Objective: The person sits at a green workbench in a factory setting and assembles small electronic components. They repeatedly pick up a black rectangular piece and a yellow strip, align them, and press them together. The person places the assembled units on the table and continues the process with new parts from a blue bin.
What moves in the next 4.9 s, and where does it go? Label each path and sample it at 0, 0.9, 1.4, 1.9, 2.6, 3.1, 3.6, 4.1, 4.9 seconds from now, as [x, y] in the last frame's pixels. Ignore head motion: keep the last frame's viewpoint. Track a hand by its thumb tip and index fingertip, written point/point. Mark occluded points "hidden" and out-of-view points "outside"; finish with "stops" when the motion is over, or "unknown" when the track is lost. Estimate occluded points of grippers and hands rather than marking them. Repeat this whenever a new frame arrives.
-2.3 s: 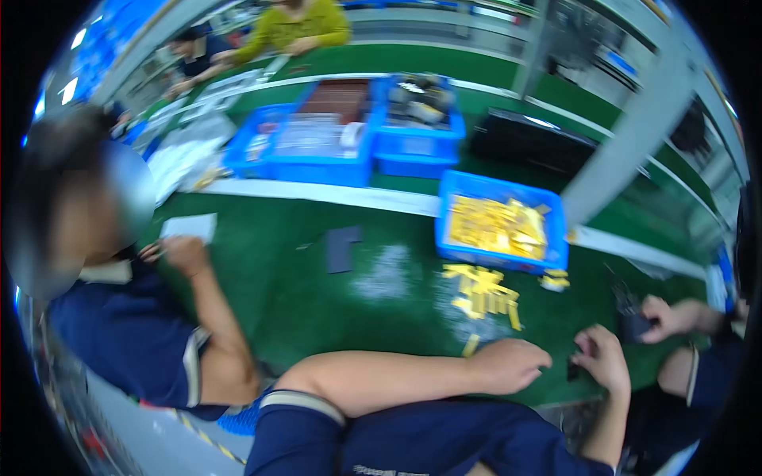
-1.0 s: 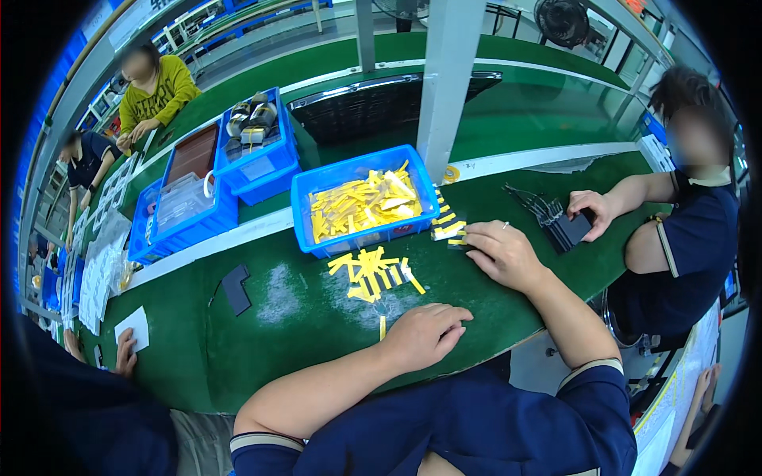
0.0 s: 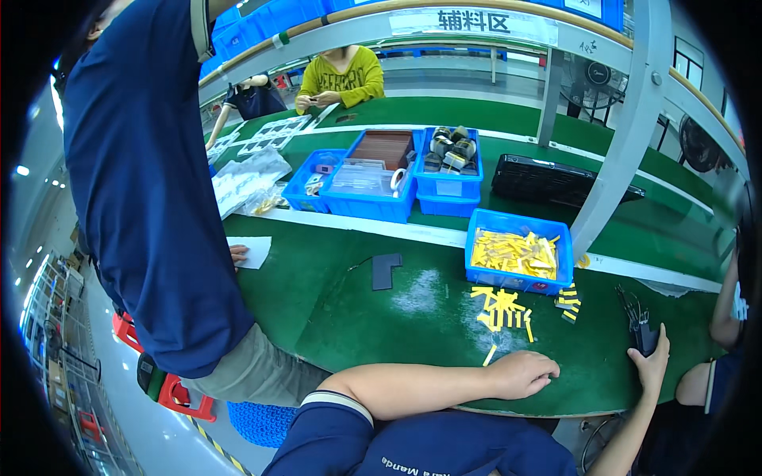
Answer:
stack of black L-shaped components: [644, 339] [574, 383] [498, 377] [501, 371] [491, 365] stops
long yellow and black striped tape sheet: [513, 318] [513, 318] [513, 318] [513, 318] [504, 301] [510, 280] [521, 295] [554, 284] [539, 305]
left hand: [546, 380]/[552, 375] [577, 377]/[578, 365] [499, 380]/[509, 371] [498, 377]/[506, 346] [493, 309]/[497, 296] [498, 295]/[497, 289] [500, 307]/[501, 294] [485, 319]/[485, 301] [511, 321]/[514, 315]
right hand: [637, 353]/[664, 323] [556, 393]/[603, 358] [571, 360]/[579, 339] [529, 317]/[526, 309] [517, 303]/[515, 297] [521, 288]/[521, 287] [519, 298]/[518, 295] [539, 286]/[541, 283] [527, 307]/[529, 300]

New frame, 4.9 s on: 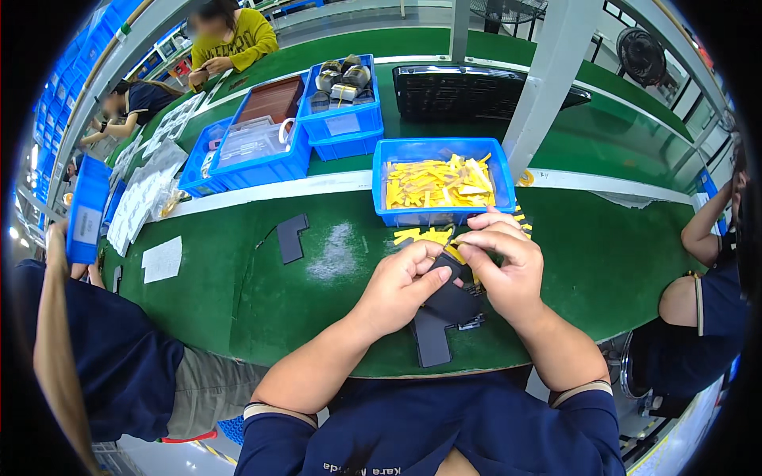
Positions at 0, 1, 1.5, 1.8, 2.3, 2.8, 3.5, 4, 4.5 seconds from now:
long yellow and black striped tape sheet: [479, 245] [475, 246] [474, 248] [469, 250] [472, 259] [464, 285] [471, 275] [485, 242] [484, 239]
black L-shaped component with cable: [450, 292] [449, 291] [450, 292] [449, 293] [445, 283] [442, 277] [447, 278] stops
left hand: [447, 270]/[450, 261] [446, 269]/[446, 253] [443, 270]/[444, 254] [445, 269]/[443, 253] [438, 265]/[432, 244] [439, 260]/[433, 243] [444, 275]/[447, 237] [434, 259]/[425, 239] [436, 261]/[427, 241]
right hand: [463, 250]/[463, 241] [459, 252]/[460, 244] [459, 253]/[459, 242] [456, 253]/[460, 243] [460, 256]/[460, 241] [445, 279]/[455, 272] [453, 275]/[459, 269] [475, 248]/[477, 239] [462, 251]/[465, 240]

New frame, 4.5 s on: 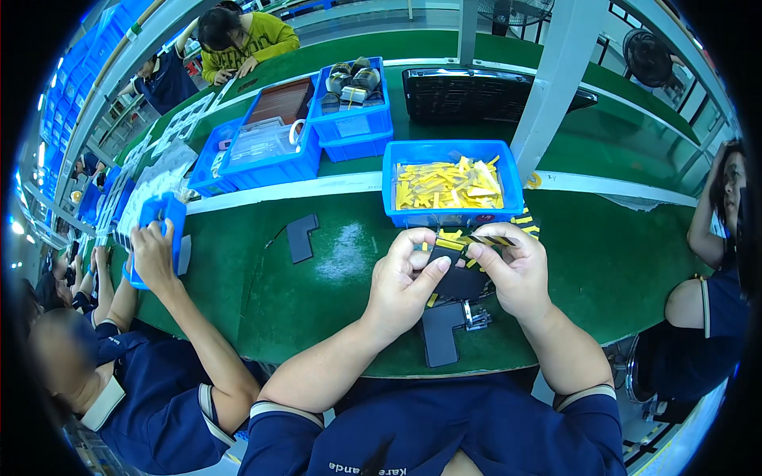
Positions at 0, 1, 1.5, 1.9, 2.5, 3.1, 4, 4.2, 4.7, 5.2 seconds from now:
long yellow and black striped tape sheet: [492, 240] [480, 221] [526, 196] [487, 237] [497, 217] [492, 220] [480, 228] [481, 228] [479, 233] [469, 250]
black L-shaped component with cable: [458, 275] [447, 274] [454, 274] [459, 278] [459, 280] [460, 282] [458, 293] [457, 290] [356, 250] [353, 249]
left hand: [444, 261]/[436, 242] [432, 250]/[427, 239] [442, 259]/[435, 242] [445, 266]/[440, 246] [443, 261]/[439, 244] [443, 261]/[441, 244] [443, 266]/[445, 250] [442, 263]/[441, 246] [337, 224]/[325, 207] [444, 262]/[445, 243]
right hand: [470, 252]/[473, 241] [480, 244]/[503, 175] [508, 217]/[508, 211] [482, 235]/[478, 238] [481, 240]/[478, 228] [479, 243]/[480, 237] [475, 257]/[467, 245] [474, 255]/[468, 240] [474, 243]/[487, 188] [460, 258]/[461, 250]

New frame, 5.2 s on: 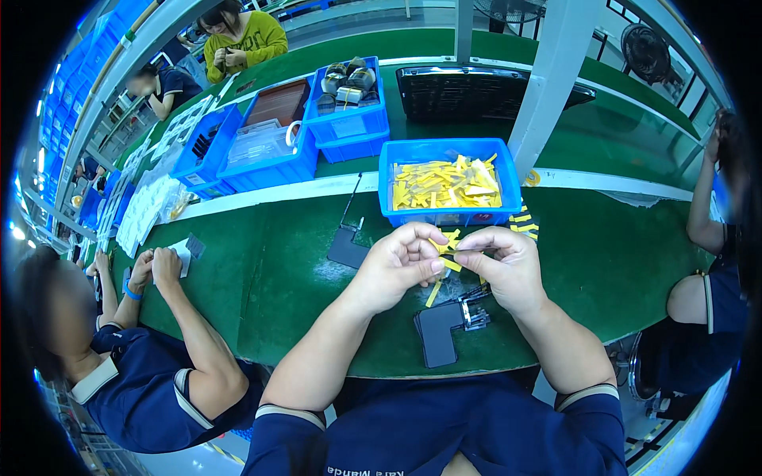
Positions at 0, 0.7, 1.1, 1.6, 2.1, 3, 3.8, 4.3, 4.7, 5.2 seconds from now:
long yellow and black striped tape sheet: [467, 250] [489, 230] [502, 229] [479, 253] [475, 246] [475, 255] [481, 287] [479, 278] [480, 277] [480, 249]
black L-shaped component with cable: hidden [446, 330] [445, 326] [455, 295] [456, 295] [456, 295] [448, 288] [449, 283] stops
left hand: [441, 262]/[442, 243] [451, 365]/[458, 288] [448, 350]/[449, 293] [442, 273]/[444, 258] [446, 273]/[448, 258] [450, 275]/[446, 258] [441, 268]/[435, 252] [451, 280]/[442, 251] [449, 280]/[441, 240] [437, 264]/[429, 244]
right hand: [458, 258]/[459, 250] [478, 240]/[482, 208] [487, 236]/[489, 222] [467, 262]/[467, 251] [467, 256]/[468, 234] [460, 260]/[467, 249] [466, 280]/[470, 275] [462, 277]/[466, 270] [468, 276]/[468, 269] [471, 257]/[474, 247]

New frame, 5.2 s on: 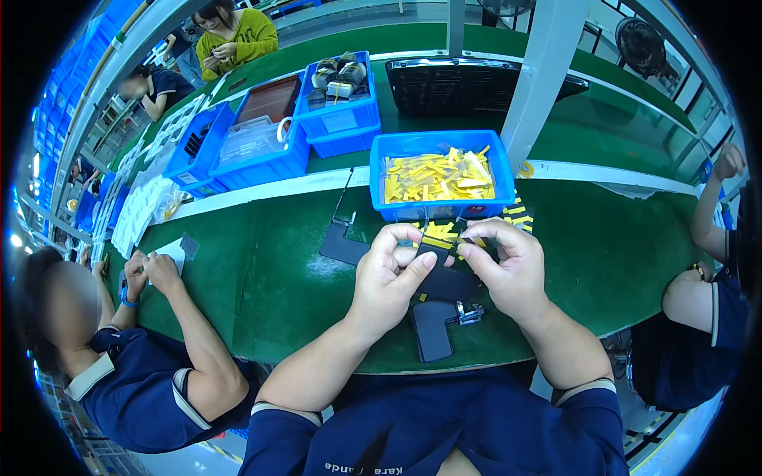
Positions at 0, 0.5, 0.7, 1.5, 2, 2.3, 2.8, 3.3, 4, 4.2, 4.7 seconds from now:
long yellow and black striped tape sheet: [473, 242] [471, 242] [472, 248] [479, 223] [477, 212] [478, 213] [477, 220] [485, 234] [469, 223] [476, 213] [472, 227]
black L-shaped component with cable: [445, 277] [447, 276] [445, 275] [444, 272] [444, 274] [444, 276] [444, 275] [449, 283] [445, 286] [441, 273] [348, 245]
left hand: [429, 258]/[420, 237] [428, 259]/[423, 235] [436, 264]/[426, 242] [427, 253]/[422, 239] [428, 258]/[422, 241] [430, 258]/[422, 238] [430, 256]/[423, 239] [430, 261]/[426, 243] [426, 259]/[426, 243] [422, 250]/[422, 233] [333, 220]/[324, 205]
right hand: [463, 249]/[466, 239] [462, 250]/[465, 240] [461, 249]/[467, 244] [471, 231]/[468, 208] [468, 234]/[467, 218] [466, 233]/[463, 219] [465, 236]/[462, 231] [460, 245]/[465, 244] [456, 251]/[450, 240] [458, 239]/[455, 221] [475, 236]/[470, 185]

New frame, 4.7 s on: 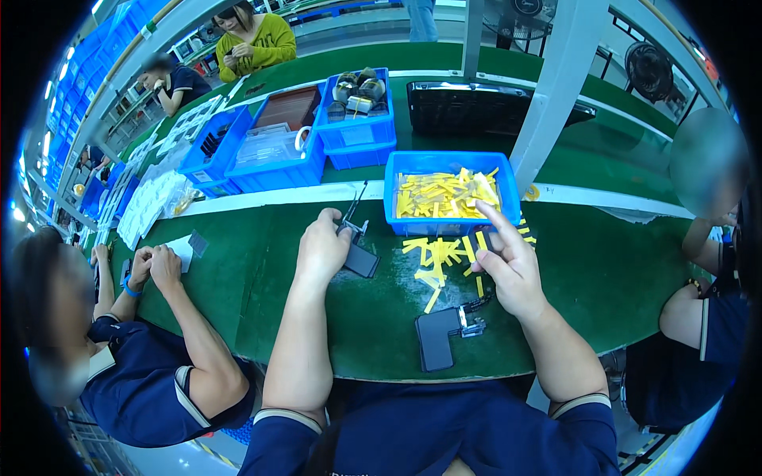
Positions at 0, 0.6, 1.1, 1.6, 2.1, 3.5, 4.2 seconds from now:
long yellow and black striped tape sheet: [479, 245] [466, 258] [486, 239] [474, 257] [472, 258] [469, 266] [466, 279]
black L-shaped component with cable: hidden hidden [443, 337] [447, 303] [450, 303] [447, 294] [447, 290]
left hand: [344, 231]/[336, 215] [432, 268]/[436, 250] [450, 366]/[462, 296] [443, 280]/[443, 262] [445, 281]/[445, 265] [439, 275]/[437, 258] [443, 281]/[435, 256]
right hand: [481, 253]/[479, 205] [458, 265]/[457, 255] [479, 247]/[478, 236] [465, 266]/[465, 255] [465, 264]/[464, 254] [462, 273]/[463, 263] [455, 279]/[458, 273]

